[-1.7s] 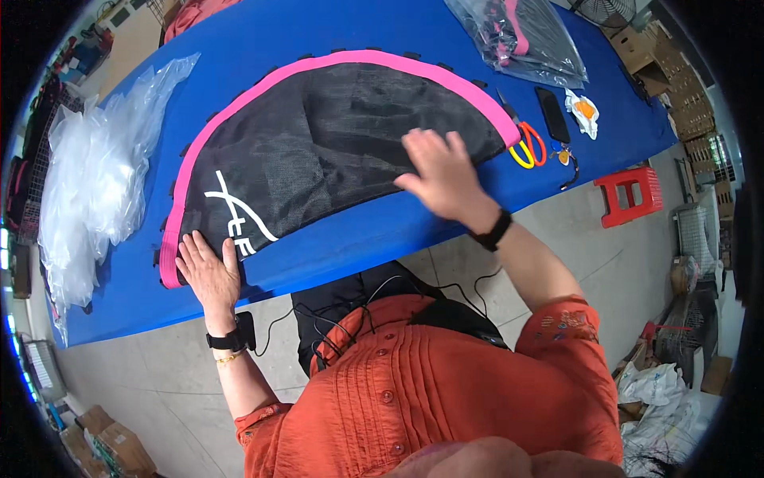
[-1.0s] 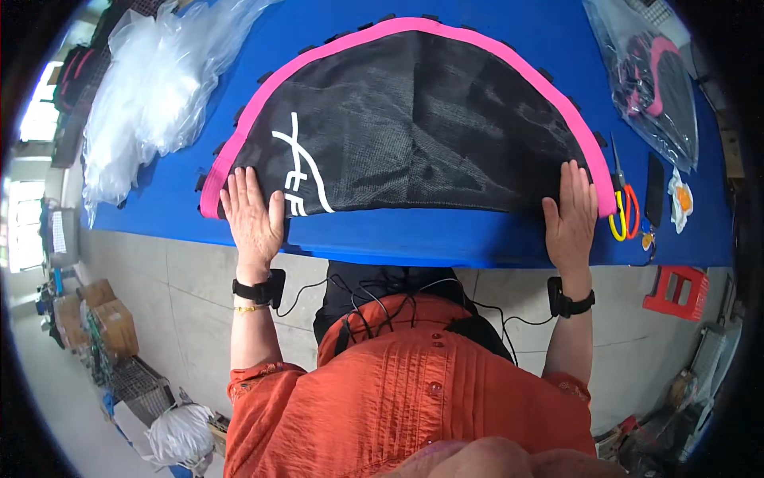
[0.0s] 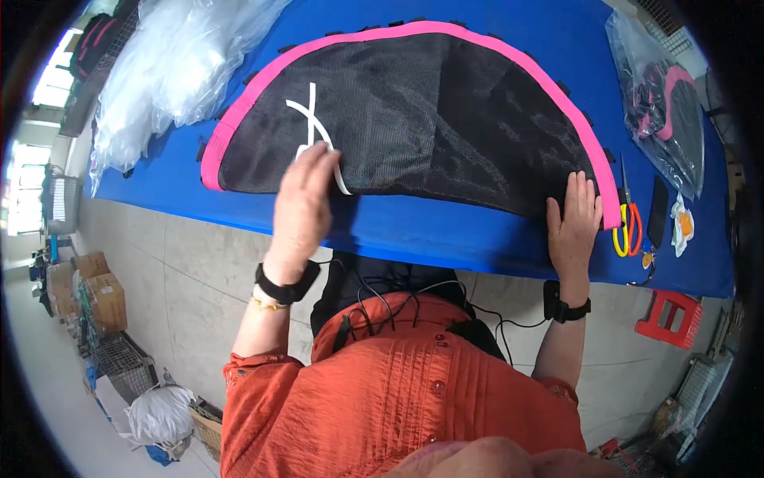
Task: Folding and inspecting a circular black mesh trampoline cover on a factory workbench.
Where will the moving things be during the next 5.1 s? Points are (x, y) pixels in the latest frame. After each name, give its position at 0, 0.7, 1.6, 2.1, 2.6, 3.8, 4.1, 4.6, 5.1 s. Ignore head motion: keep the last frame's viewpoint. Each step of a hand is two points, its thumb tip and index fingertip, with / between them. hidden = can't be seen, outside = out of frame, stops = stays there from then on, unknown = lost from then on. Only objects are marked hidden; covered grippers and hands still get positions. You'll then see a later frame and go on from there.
left hand: (322, 184)/(334, 152) (405, 193)/(418, 176) (420, 172)/(405, 169) (423, 164)/(403, 165) (421, 174)/(401, 166) (419, 190)/(426, 149) (420, 192)/(426, 144) (422, 196)/(424, 143) (426, 194)/(422, 141)

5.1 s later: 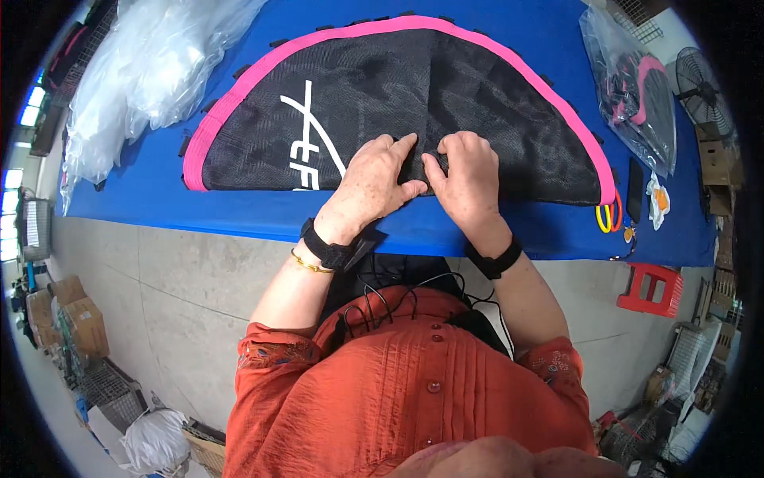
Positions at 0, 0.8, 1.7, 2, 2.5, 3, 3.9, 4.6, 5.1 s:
right hand: (426, 160)/(442, 150) (430, 157)/(443, 146) (430, 134)/(443, 130) (430, 133)/(443, 130) (429, 134)/(442, 127) (429, 152)/(441, 140) (434, 142)/(443, 134) (444, 158)/(446, 147) (447, 166)/(445, 151)

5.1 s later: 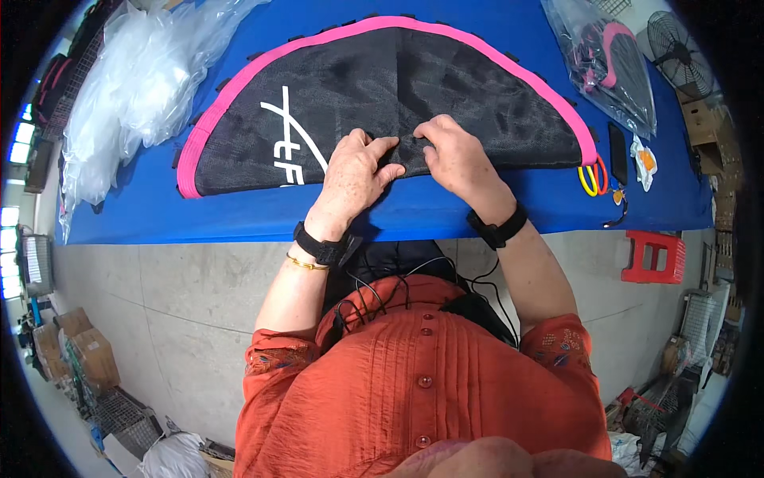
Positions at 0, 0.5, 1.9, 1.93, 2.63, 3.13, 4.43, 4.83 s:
left hand: (401, 170)/(396, 139) (400, 173)/(395, 140) (317, 163)/(311, 145) (305, 164)/(297, 147) (293, 164)/(288, 147) (356, 168)/(351, 163) (374, 178)/(397, 154) (375, 175)/(398, 154)
right hand: (423, 150)/(420, 136) (403, 151)/(414, 136) (401, 155)/(397, 125) (400, 155)/(397, 125) (399, 155)/(396, 125) (397, 157)/(396, 126) (401, 134)/(411, 125) (391, 132)/(409, 122)

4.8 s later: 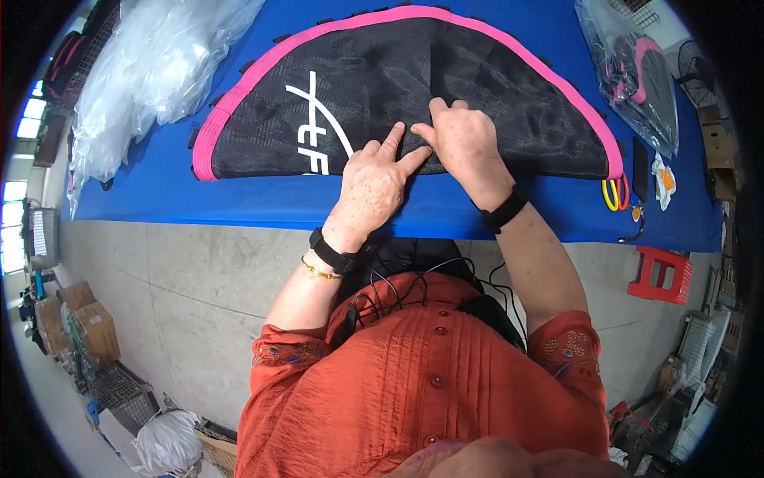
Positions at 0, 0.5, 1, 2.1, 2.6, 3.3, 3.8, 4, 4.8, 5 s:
black mesh trampoline cover with pink trim: (420, 94) (420, 92) (420, 92) (420, 92) (417, 90) (420, 90) (421, 91) (408, 92) (408, 99) (405, 100)
right hand: (419, 126)/(439, 117) (419, 124)/(439, 113) (416, 124)/(437, 115) (427, 122)/(446, 111) (426, 119)/(443, 113) (430, 112)/(444, 110) (444, 140)/(452, 133) (432, 149)/(443, 140) (531, 175)/(555, 149) (532, 175)/(555, 149)

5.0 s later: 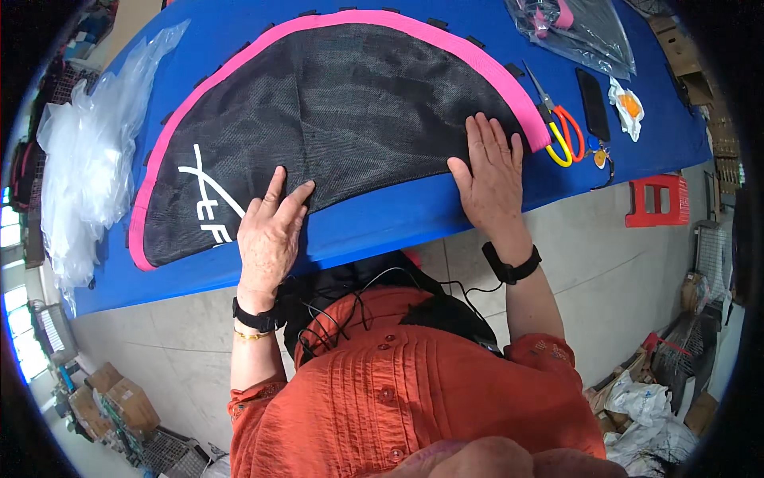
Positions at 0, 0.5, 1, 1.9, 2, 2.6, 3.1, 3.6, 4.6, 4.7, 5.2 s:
left hand: (301, 209)/(308, 184) (305, 210)/(312, 185) (312, 205)/(316, 182) (319, 203)/(322, 180) (319, 203)/(322, 181) (309, 206)/(315, 182) (307, 208)/(312, 185) (303, 208)/(309, 185) (309, 207)/(314, 183) (310, 206)/(314, 183) (325, 211)/(318, 183)
right hand: (452, 159)/(473, 118) (453, 160)/(473, 120) (461, 154)/(475, 116) (466, 150)/(480, 115) (467, 151)/(482, 116) (459, 156)/(476, 121) (453, 157)/(474, 120) (449, 159)/(472, 122) (458, 157)/(475, 121) stops

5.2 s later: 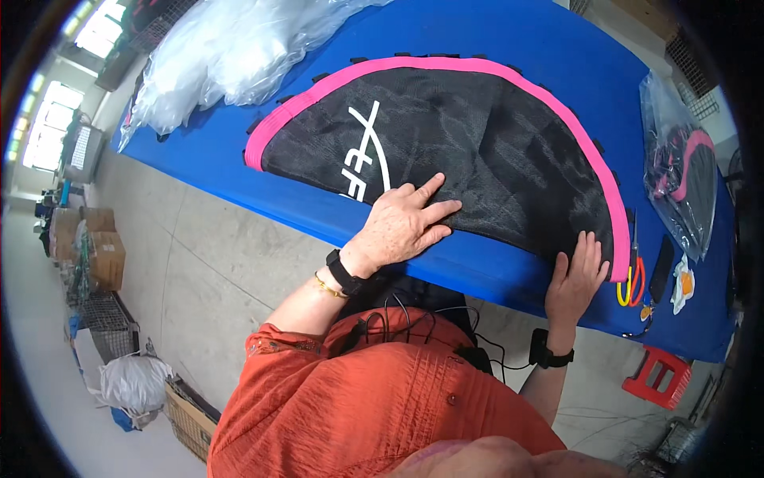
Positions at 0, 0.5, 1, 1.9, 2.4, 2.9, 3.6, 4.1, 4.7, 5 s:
black mesh trampoline cover with pink trim: (456, 149) (456, 149) (456, 149) (483, 147) (476, 154) (470, 152) (455, 143) stops
left hand: (446, 230)/(455, 206) (447, 232)/(457, 206) (443, 232)/(454, 206) (438, 224)/(449, 199) (436, 226)/(447, 201) (437, 223)/(450, 200) (311, 167)/(290, 138) (300, 171)/(289, 139) (296, 171)/(288, 141) (291, 171)/(285, 140)

